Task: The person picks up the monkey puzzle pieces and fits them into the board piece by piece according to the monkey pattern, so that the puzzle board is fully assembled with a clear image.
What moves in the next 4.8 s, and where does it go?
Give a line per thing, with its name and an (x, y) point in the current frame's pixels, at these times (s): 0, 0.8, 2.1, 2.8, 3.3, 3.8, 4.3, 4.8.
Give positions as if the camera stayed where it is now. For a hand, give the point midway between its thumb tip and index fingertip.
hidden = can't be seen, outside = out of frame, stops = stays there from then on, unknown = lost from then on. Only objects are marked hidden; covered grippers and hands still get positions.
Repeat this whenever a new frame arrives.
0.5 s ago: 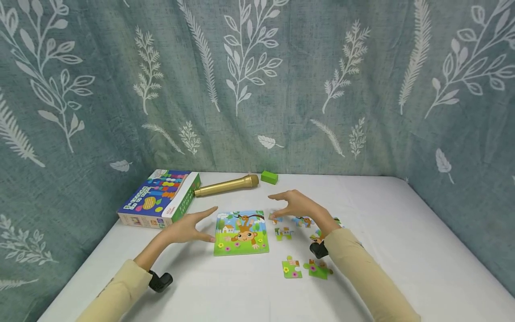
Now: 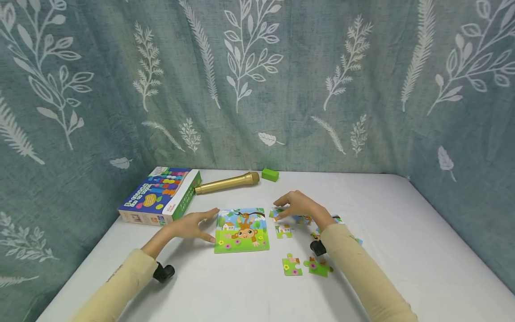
blue corner puzzle piece with green leaves: (275, 213) (275, 213) (246, 218) (231, 219) (228, 218) stops
right hand: (281, 209) (278, 212) (253, 216) (239, 223) (239, 224) (236, 222) (232, 221) (232, 220)

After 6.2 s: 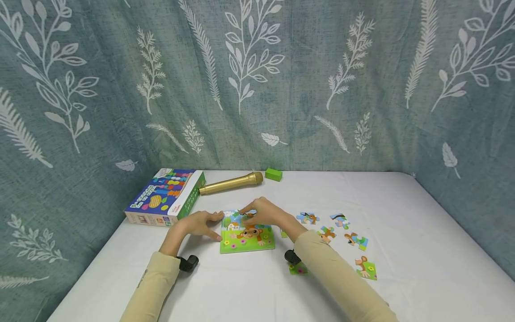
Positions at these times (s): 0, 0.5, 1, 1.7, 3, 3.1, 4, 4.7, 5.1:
blue puzzle piece with monkey legs and branch: (307, 217) (307, 217) (307, 217) hidden (306, 216) (306, 216) (305, 213) (278, 212) (258, 215)
right hand: (248, 217) (257, 215) (267, 215) (279, 217) (312, 214) (312, 215) (313, 213) (285, 212) (267, 214)

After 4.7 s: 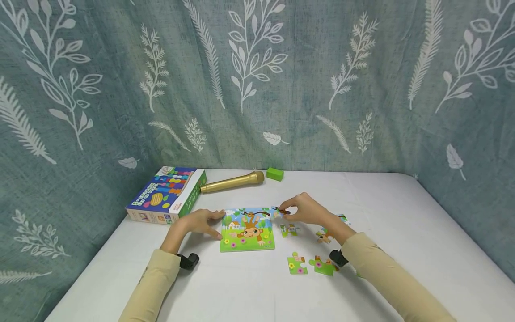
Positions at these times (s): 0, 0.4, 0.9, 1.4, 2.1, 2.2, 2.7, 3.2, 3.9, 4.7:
blue puzzle piece with monkey legs and branch: (279, 211) (259, 214) (251, 215) (247, 215) stops
right hand: (286, 211) (269, 213) (260, 215) (257, 215) (255, 216) (255, 216) (253, 216) (252, 217) (252, 215) (259, 211)

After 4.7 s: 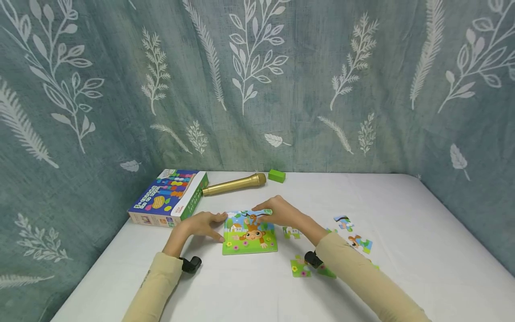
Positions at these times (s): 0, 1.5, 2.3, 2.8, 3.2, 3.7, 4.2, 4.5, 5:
blue corner puzzle piece with dark branch: (344, 222) (344, 222) (344, 222) (344, 222) (344, 222) (345, 221) (344, 217) (337, 212) (318, 208)
right hand: (261, 213) (314, 220) (329, 216) (347, 215) (351, 218) (348, 220) (349, 219) (342, 215) (323, 210)

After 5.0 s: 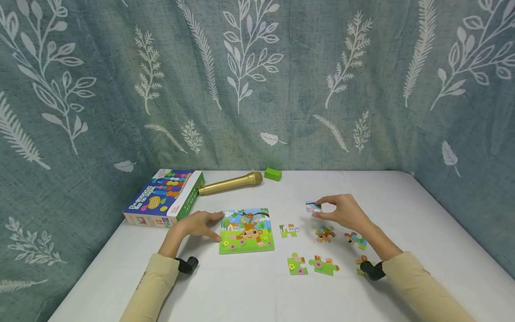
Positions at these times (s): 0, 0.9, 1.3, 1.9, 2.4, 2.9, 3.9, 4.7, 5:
blue corner puzzle piece with dark branch: (314, 207) (280, 204) (268, 205) (261, 209) stops
right hand: (318, 208) (286, 206) (274, 206) (267, 210) (263, 216) (264, 218) (265, 216) (282, 223) (291, 226)

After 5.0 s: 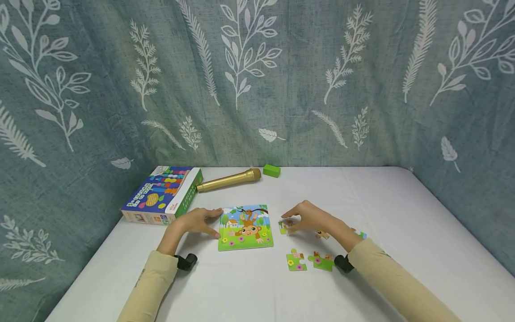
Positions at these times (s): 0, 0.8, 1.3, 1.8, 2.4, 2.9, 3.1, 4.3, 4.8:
green puzzle piece with white house and fence: (287, 226) (288, 227) (279, 224) (266, 223) (248, 225) (236, 227) (233, 227) (230, 224) (228, 224)
right hand: (290, 223) (295, 226) (288, 222) (275, 220) (258, 222) (246, 223) (244, 223) (240, 226) (240, 225)

